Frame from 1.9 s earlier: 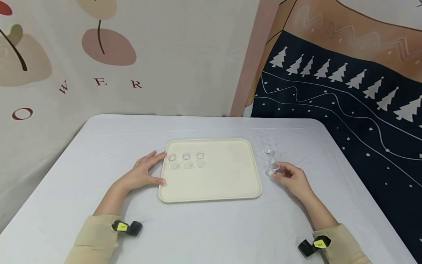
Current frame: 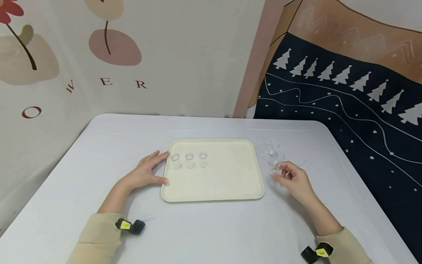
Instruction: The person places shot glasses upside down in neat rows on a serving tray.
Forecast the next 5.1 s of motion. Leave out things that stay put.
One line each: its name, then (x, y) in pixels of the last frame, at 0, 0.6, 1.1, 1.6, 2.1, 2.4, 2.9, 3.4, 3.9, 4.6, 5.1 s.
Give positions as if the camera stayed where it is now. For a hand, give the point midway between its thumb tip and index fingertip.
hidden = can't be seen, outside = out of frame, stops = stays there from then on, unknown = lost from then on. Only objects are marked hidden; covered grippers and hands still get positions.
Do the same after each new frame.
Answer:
clear shot glass: (275, 169) (265, 163) (247, 159) (237, 157) (223, 156) (219, 158) stops
right hand: (269, 173) (261, 166) (245, 156) (230, 150) (215, 149) (210, 152) (208, 155) (211, 155) (230, 154) (262, 154) (272, 153)

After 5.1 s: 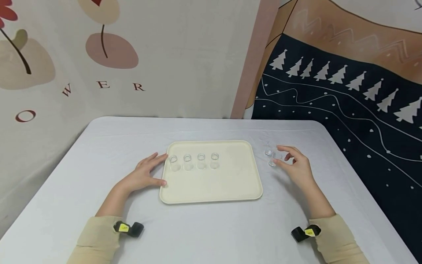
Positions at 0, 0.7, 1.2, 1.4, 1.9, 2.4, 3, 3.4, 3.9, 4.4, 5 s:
clear shot glass: (274, 160) (274, 160) (275, 160) (275, 159) (274, 158) (267, 157) (252, 158) (238, 158) (231, 160) stops
right hand: (270, 154) (271, 158) (268, 162) (268, 163) (268, 162) (264, 158) (247, 153) (232, 152) (224, 154) (223, 157) (231, 152)

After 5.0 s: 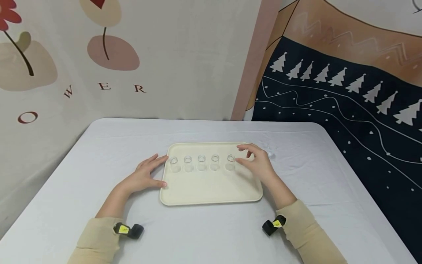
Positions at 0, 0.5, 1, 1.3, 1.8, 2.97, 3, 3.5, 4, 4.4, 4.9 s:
clear shot glass: (270, 150) (270, 150) (270, 150) (270, 150) (271, 150) (271, 150) (271, 150) (270, 144) (265, 145) (258, 150) (250, 159)
right hand: (231, 153) (252, 142) (265, 139) (268, 142) (266, 149) (265, 151) (265, 151) (264, 145) (260, 147) (255, 147) (244, 153)

